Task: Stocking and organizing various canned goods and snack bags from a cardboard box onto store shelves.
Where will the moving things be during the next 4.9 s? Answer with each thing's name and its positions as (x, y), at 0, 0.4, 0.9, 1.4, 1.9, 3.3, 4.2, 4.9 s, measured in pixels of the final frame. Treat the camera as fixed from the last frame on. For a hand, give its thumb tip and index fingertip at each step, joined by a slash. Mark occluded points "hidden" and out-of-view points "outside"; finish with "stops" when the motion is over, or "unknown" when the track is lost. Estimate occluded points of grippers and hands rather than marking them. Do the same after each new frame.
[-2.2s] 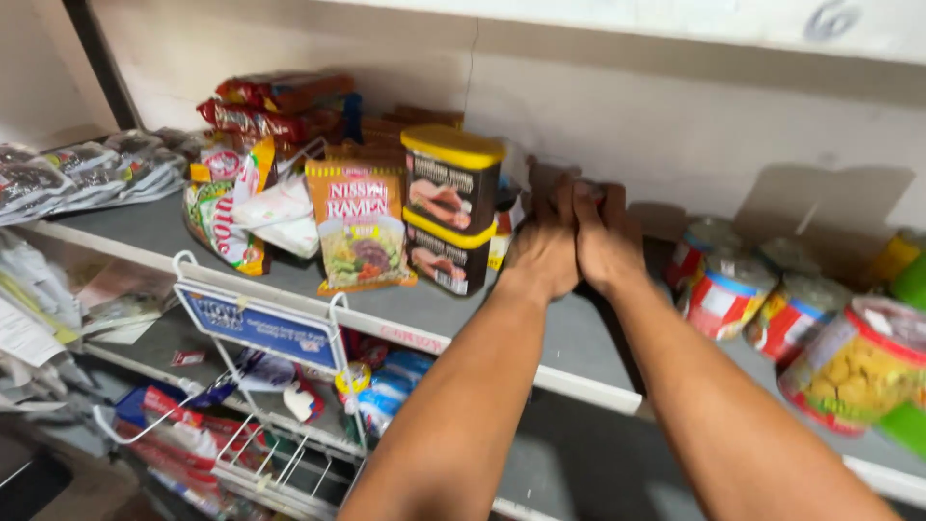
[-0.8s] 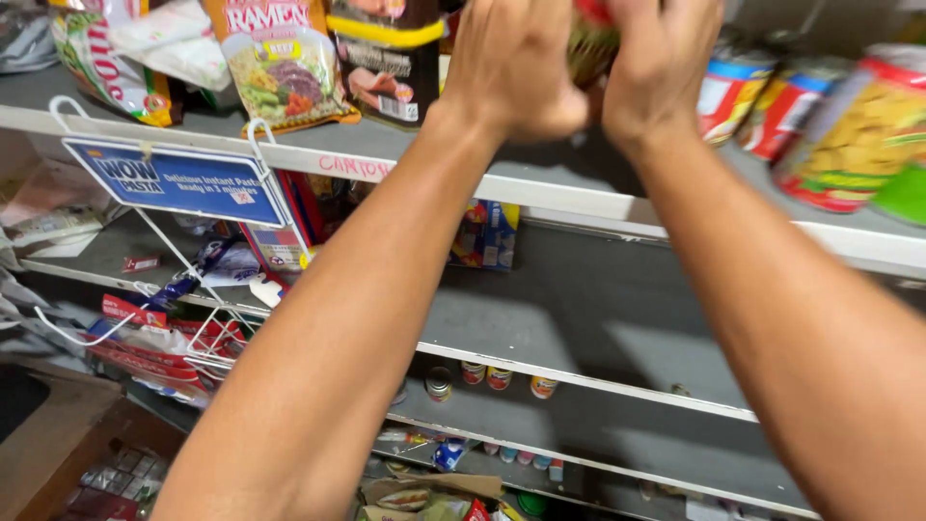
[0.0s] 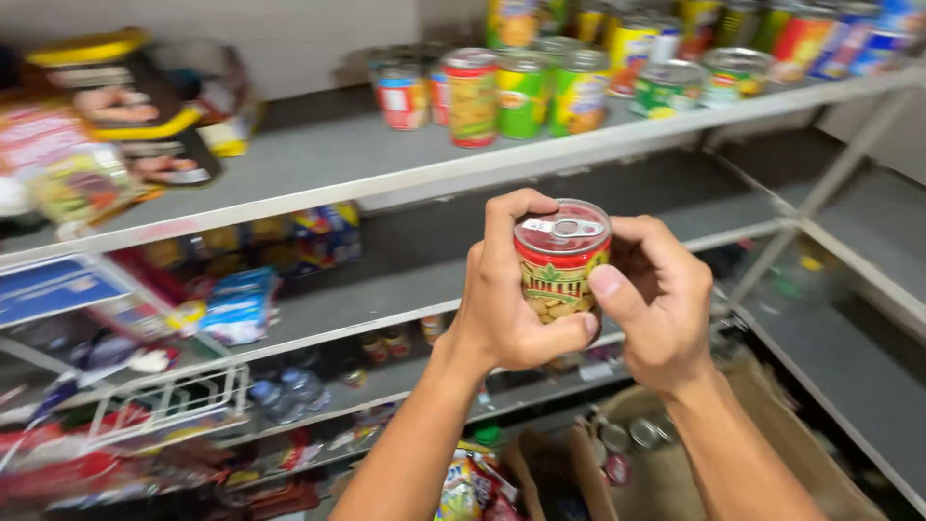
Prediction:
red Jolly mushroom can: (561, 269) outside outside (895, 452) (754, 452) (646, 439) (643, 440) (608, 491)
left hand: (589, 314)/(542, 213) outside/(910, 294) outside (864, 398)/(846, 407) (624, 448)/(640, 472) (614, 478)/(591, 479) (606, 467)/(592, 466) (624, 499)/(608, 497)
right hand: (601, 272)/(592, 232) outside/(915, 348) outside (884, 475)/(873, 424) (744, 473)/(747, 433) (640, 450)/(649, 425) (633, 453)/(644, 432) (614, 478)/(613, 483)

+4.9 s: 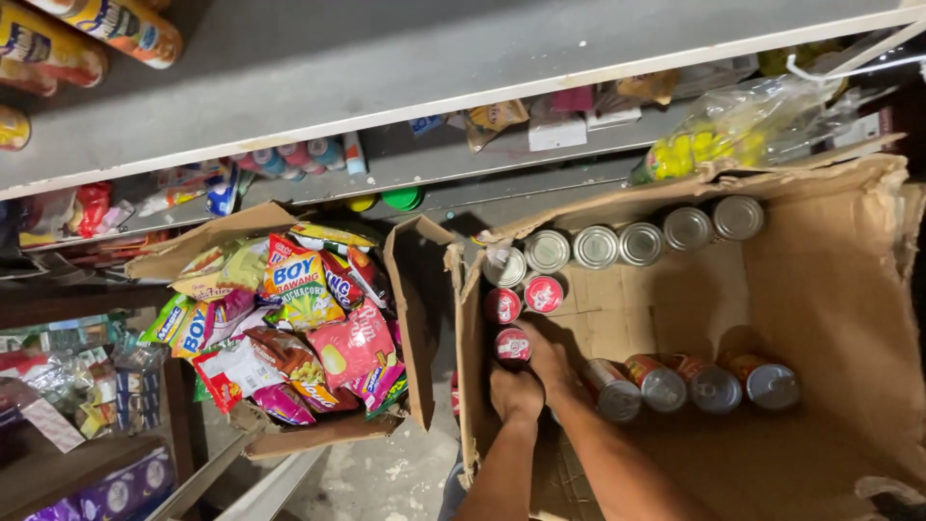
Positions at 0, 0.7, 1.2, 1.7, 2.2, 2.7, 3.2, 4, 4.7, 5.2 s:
red Jolly mushroom can: (512, 346) (501, 339) (518, 335) (558, 339) (588, 282) (596, 291) (604, 282) (605, 280) (625, 293) hidden
left hand: (520, 371)/(504, 359) (518, 368)/(503, 361) (519, 364)/(513, 355) (531, 353)/(524, 347) (521, 327)/(510, 311) (532, 316)/(516, 315) (526, 325)/(517, 317) (535, 333)/(518, 327) (629, 337)/(653, 347) (621, 496)/(661, 482)
right hand: (523, 334)/(524, 335) (526, 313)/(550, 274) (522, 363)/(519, 314) (558, 365)/(553, 317) (563, 301)/(584, 276) (574, 309)/(593, 279) (578, 302)/(596, 279) (576, 305)/(604, 273) (621, 332)/(615, 323) (602, 432)/(579, 411)

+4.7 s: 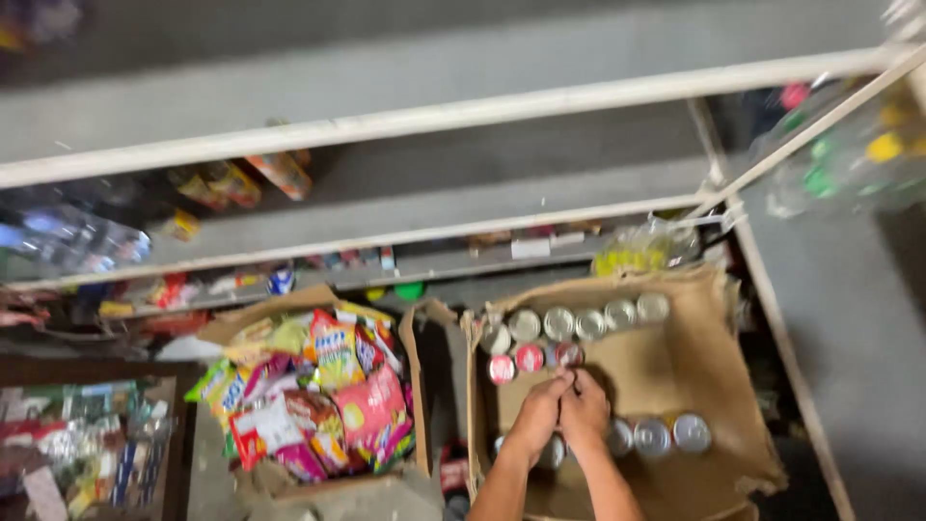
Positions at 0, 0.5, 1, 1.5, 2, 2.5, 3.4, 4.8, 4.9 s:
left hand: (565, 377)/(582, 387) (539, 423)/(561, 427) (394, 374)/(431, 396) (237, 397)/(279, 423) (155, 368)/(198, 384) (60, 227)/(109, 230) (205, 224)/(179, 148) (208, 221)/(183, 140) (209, 219)/(183, 141)
right hand: (565, 379)/(563, 375) (539, 412)/(529, 404) (406, 385)/(399, 389) (258, 404)/(263, 407) (181, 374)/(188, 374) (58, 246)/(86, 225) (179, 183)/(169, 138) (173, 174)/(161, 129) (172, 174)/(161, 130)

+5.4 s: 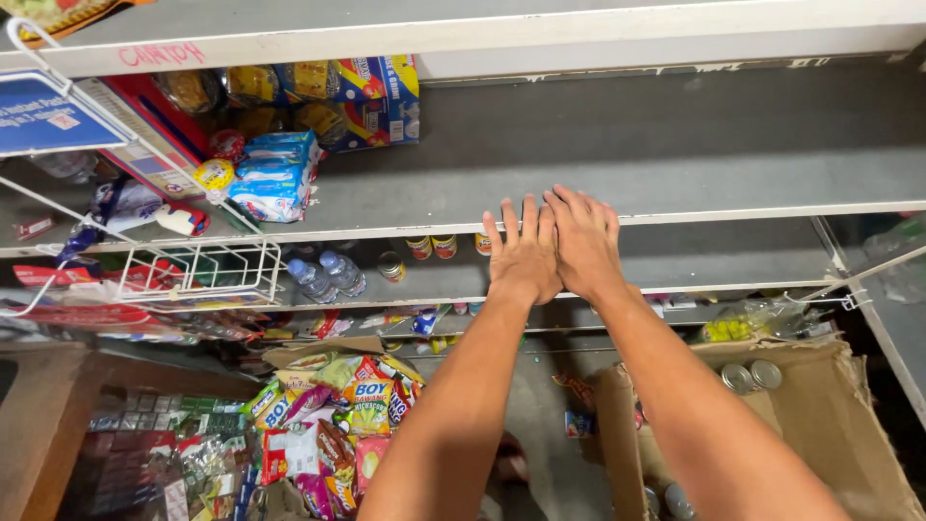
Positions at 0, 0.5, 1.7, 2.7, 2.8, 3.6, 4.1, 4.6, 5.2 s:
open cardboard box of cans: (752, 434) (752, 434) (758, 445) (768, 441) (770, 443) (715, 449) (622, 444) (600, 436) (626, 438)
left hand: (550, 270)/(542, 204) (578, 279)/(557, 204) (686, 458)/(649, 439) (661, 442)/(652, 441) (660, 440)/(651, 440) (595, 460)/(588, 461) (496, 460)/(491, 465) (485, 454)/(477, 465) (516, 462)/(511, 466)
right hand: (551, 232)/(549, 195) (596, 295)/(602, 245) (896, 463)/outside (919, 461)/(924, 469) (921, 461)/(924, 468) (848, 461)/(858, 472) (748, 458)/(756, 460) (715, 438)/(721, 439) (723, 442)/(731, 448)

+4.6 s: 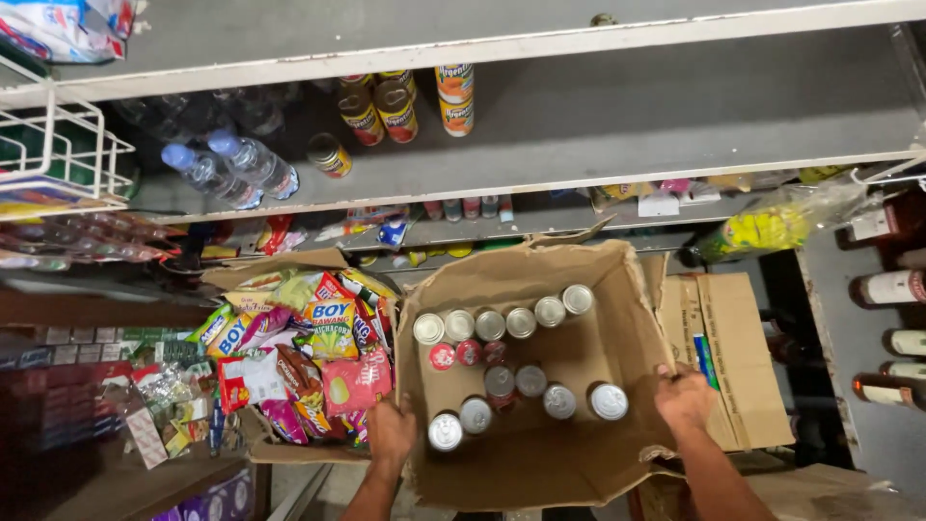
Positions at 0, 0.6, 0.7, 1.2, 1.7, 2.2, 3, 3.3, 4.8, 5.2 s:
open cardboard box of cans: (532, 373) (563, 376) (561, 376) (535, 353) (525, 333) (522, 333) (611, 312) stops
red can with silver pull-tab lid: hidden (557, 392) (557, 392) (557, 392) (557, 392) (557, 392) (557, 392) (553, 318) (596, 329) (594, 334)
can with silver pull-tab lid: hidden (520, 377) (520, 377) (520, 377) (520, 377) (520, 377) (520, 377) (520, 377) (584, 338) (581, 336)
left hand: (405, 393)/(398, 403) (439, 401)/(436, 404) (441, 403)/(437, 406) (431, 365)/(429, 370) (430, 347)/(429, 350) (427, 353)/(426, 356) (474, 366)/(463, 353) (499, 342)/(492, 326) (554, 332)/(557, 316) (559, 330)/(556, 326)
right hand: (663, 368)/(671, 369) (673, 371)/(681, 376) (671, 376)/(677, 381) (641, 358)/(650, 363) (631, 336)/(639, 334) (622, 329)/(625, 334) (593, 339)/(593, 312) (565, 333)/(562, 301) (591, 322)/(580, 311) (591, 336)/(579, 320)

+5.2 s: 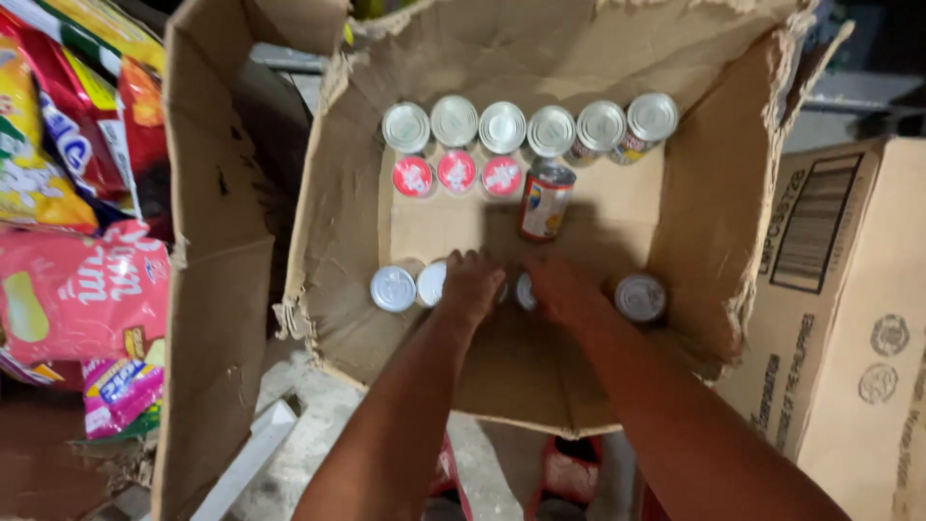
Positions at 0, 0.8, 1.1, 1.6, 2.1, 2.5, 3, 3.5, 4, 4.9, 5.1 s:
open cardboard box of cans: (532, 224) (532, 224) (532, 224) (532, 224) (527, 275) (511, 256) (476, 256) (523, 265) stops
orange can with silver pull-tab lid: (639, 297) (598, 294) (606, 298) (630, 308) (610, 314) (594, 319) (576, 325) (576, 325) (552, 321) stops
red can with silver pull-tab lid: (528, 289) (518, 313) stops
can with silver pull-tab lid: (493, 287) (466, 281) (466, 319) stops
left hand: (498, 278)/(496, 272) (504, 292)/(520, 267) (488, 306)/(505, 280) (506, 312)/(489, 263) (619, 307)/(605, 289) (612, 299)/(593, 292) (591, 323)/(576, 321) (688, 363)/(665, 363) (447, 333)/(438, 270) (436, 313)/(420, 270) (430, 321)/(411, 287)
right hand: (540, 294)/(528, 267) (528, 294)/(524, 272) (503, 295)/(500, 275) (588, 284)/(595, 273) (592, 299)/(577, 289) (592, 266)/(567, 269) (562, 271)/(528, 279) (648, 324)/(614, 335) (548, 345)/(557, 285) (545, 344)/(553, 293) (547, 328)/(572, 274)

